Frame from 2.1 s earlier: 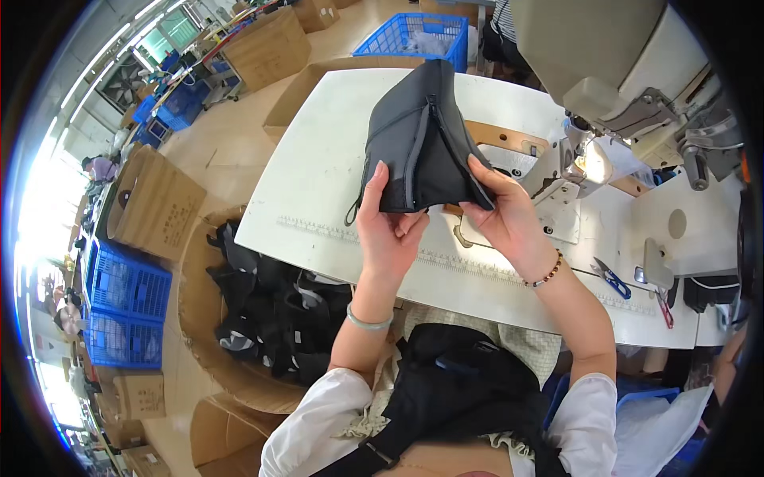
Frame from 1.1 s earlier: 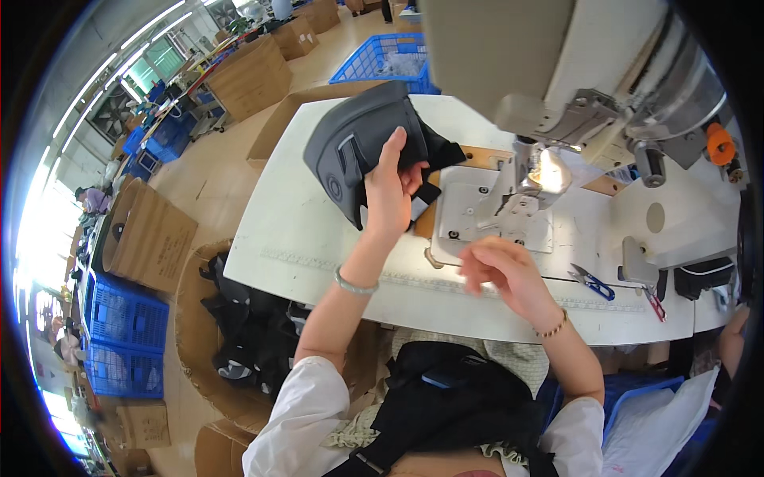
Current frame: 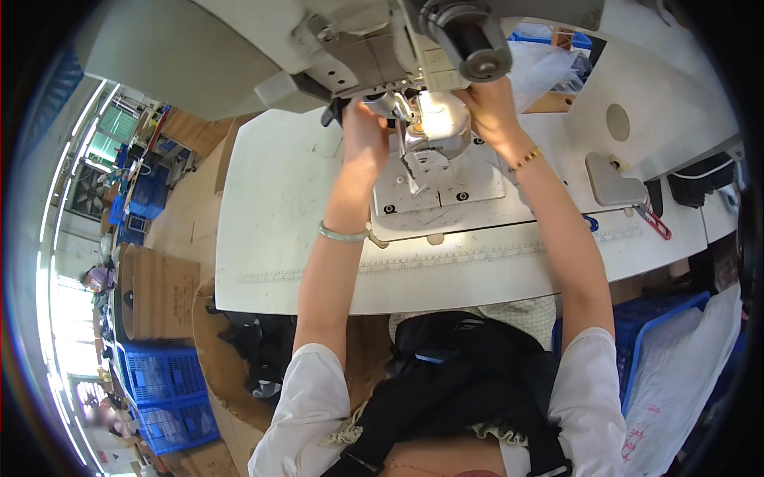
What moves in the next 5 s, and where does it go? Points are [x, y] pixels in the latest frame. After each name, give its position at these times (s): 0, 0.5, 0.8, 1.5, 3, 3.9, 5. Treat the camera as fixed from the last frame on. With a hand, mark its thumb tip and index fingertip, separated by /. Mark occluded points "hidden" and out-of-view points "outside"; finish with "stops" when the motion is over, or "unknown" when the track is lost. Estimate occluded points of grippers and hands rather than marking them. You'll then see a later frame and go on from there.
black fabric bag: [339, 113] [338, 117] [342, 125] [354, 131] [376, 147] [386, 154] [384, 152]
left hand: [369, 104]/[383, 94] [364, 87]/[396, 90] [373, 96]/[394, 116] [374, 109]/[394, 118] [389, 137]/[398, 140] [381, 148]/[393, 145] [387, 142]/[397, 141]
right hand: [450, 83]/[440, 63] [475, 90]/[460, 82] [479, 101]/[456, 85] [477, 108]/[457, 91] [489, 131]/[479, 123] [491, 145]/[481, 135] [493, 141]/[482, 131]

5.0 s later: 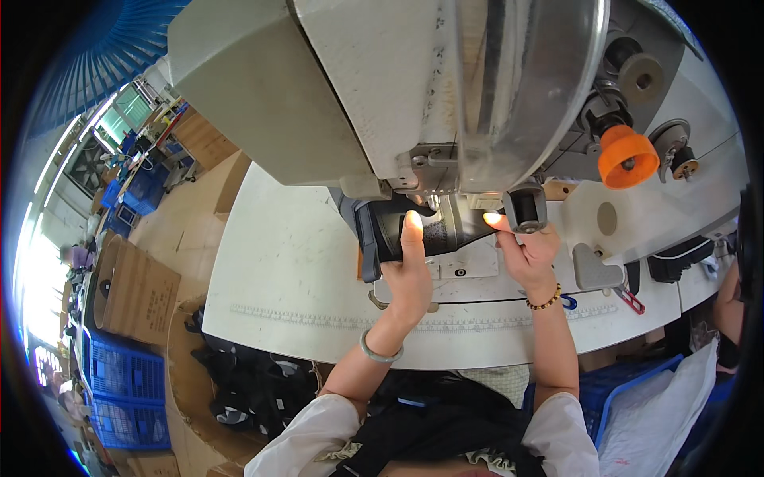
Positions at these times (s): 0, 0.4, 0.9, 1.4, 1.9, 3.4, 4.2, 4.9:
black fabric bag: [406, 227] [409, 230] [408, 229] [409, 226] [405, 223] [389, 212] [383, 210] [382, 206]
left hand: [412, 220]/[418, 218] [412, 222]/[420, 225] [412, 221]/[418, 221] [408, 214]/[422, 220] [405, 209]/[414, 205] [407, 193]/[424, 205] [410, 193]/[420, 209] [402, 188]/[416, 207]
right hand: [499, 228]/[492, 221] [497, 230]/[493, 220] [498, 227]/[493, 220] [497, 225]/[493, 215] [494, 225]/[491, 212] [498, 210]/[494, 208] [493, 200]/[486, 198] [489, 194]/[496, 191]

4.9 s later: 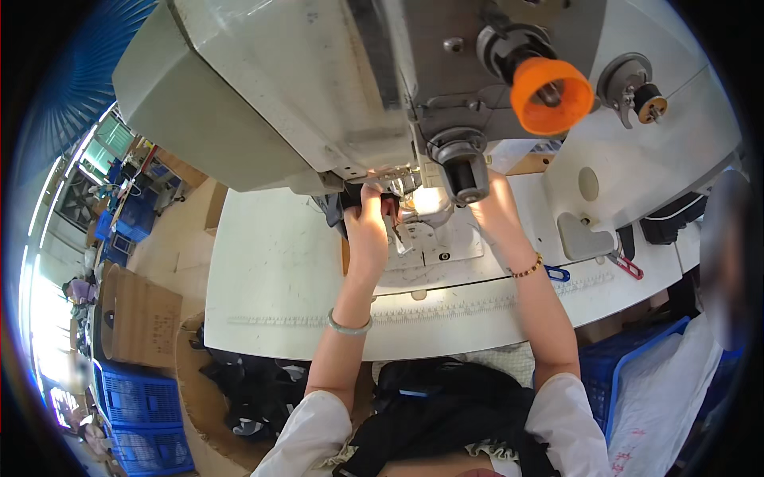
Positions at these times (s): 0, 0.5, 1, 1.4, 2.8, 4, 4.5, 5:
black fabric bag: [352, 200] [380, 193] [381, 193] [378, 185] [394, 201] [405, 217] stops
left hand: [368, 180]/[387, 197] [332, 145]/[341, 130] [340, 164]/[353, 154] [353, 161]/[371, 166] [383, 202]/[390, 197] [389, 221]/[395, 227] [385, 223]/[393, 219] [388, 223]/[397, 228]
right hand: [458, 174]/[466, 170] [415, 160]/[407, 129] [419, 151]/[420, 130] [459, 162]/[466, 154] [450, 189]/[463, 202] [454, 207]/[470, 218] stops

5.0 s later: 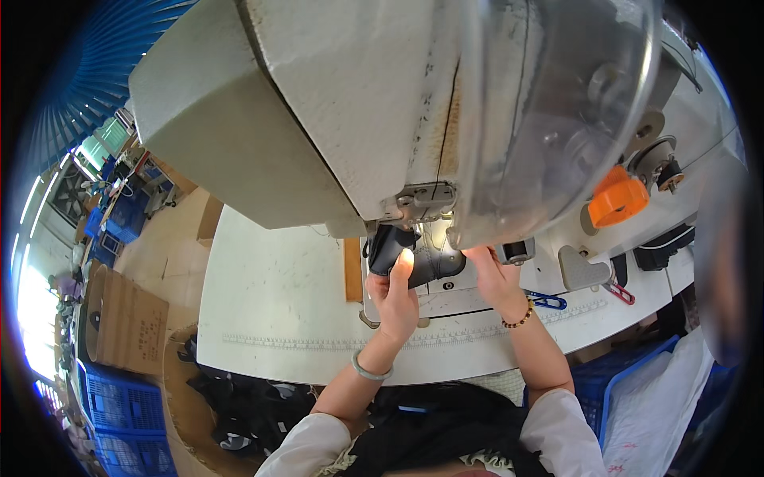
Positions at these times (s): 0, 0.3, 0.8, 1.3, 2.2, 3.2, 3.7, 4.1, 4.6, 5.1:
black fabric bag: [418, 254] [416, 255] [417, 250] [418, 248] [415, 248] [418, 246] [413, 245] [415, 239] stops
left hand: [402, 253]/[410, 258] [401, 253]/[407, 258] [404, 255]/[409, 248] [402, 254]/[408, 252] [400, 247]/[403, 271] [405, 249]/[410, 259] [399, 242]/[406, 260] [395, 231]/[406, 231] [399, 236]/[408, 227] [393, 224]/[404, 229]
right hand: [470, 241]/[475, 252] [467, 241]/[474, 252] [466, 244]/[477, 252] [468, 240]/[476, 250] [468, 239]/[477, 248] [472, 231]/[481, 244] [467, 230]/[475, 243] [466, 228]/[474, 239] [459, 237]/[461, 231] [461, 233]/[463, 225]

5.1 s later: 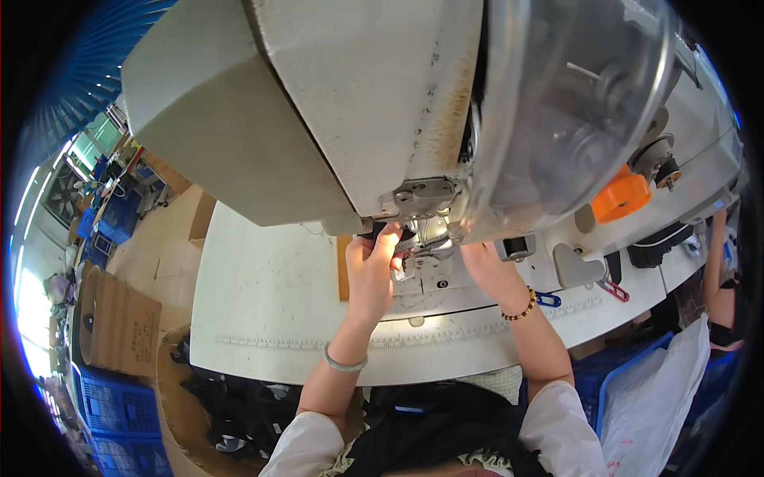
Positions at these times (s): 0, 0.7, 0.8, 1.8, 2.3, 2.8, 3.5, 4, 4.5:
black fabric bag: [409, 236] [406, 229] [407, 229] [406, 224] [409, 222] [415, 221] [255, 235] [241, 292] [315, 400]
left hand: [389, 223]/[400, 227] [390, 221]/[400, 228] [390, 219]/[399, 225] [391, 208]/[398, 211] [389, 206]/[397, 206] [387, 208]/[397, 206] [243, 287]/[240, 276] [247, 338]/[240, 335] [272, 412]/[250, 385]
right hand: [457, 231]/[459, 223] [450, 228]/[461, 233] [450, 228]/[460, 232] [452, 228]/[462, 239] [448, 223]/[451, 223] [456, 224]/[457, 222] [365, 314]/[365, 303] [307, 329]/[281, 301] [353, 368]/[344, 343]

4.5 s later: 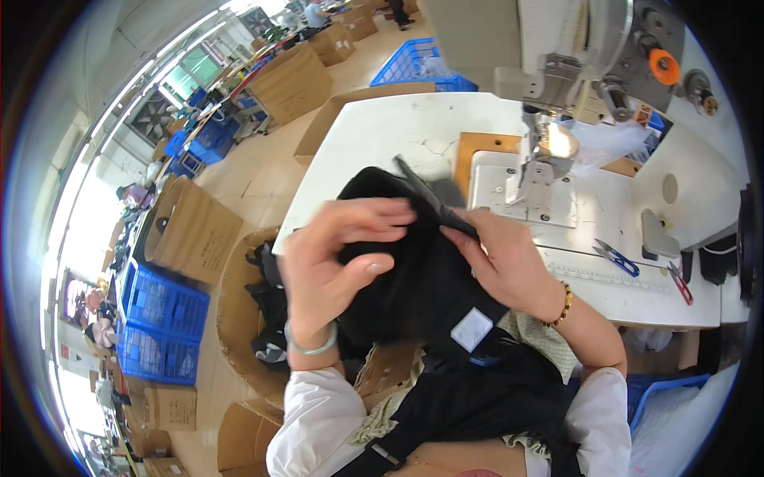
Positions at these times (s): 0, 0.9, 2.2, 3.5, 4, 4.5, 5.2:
black fabric bag: [412, 272] [489, 290] [489, 287] [477, 276] stops
blue thread snips: [617, 258] [614, 255] [571, 210] [522, 197] [517, 202] [517, 203] [518, 194]
left hand: [388, 235]/[373, 208] [533, 202]/[519, 205] [533, 202]/[521, 210] [476, 216]/[481, 202] [474, 217]/[484, 207] [480, 212]/[486, 206] [485, 204]/[489, 203]
right hand: [460, 246]/[460, 216] [608, 265]/[614, 249] [570, 229]/[571, 212] [536, 219]/[523, 189] [528, 218]/[516, 195] [528, 218]/[517, 195] [531, 210]/[523, 188]

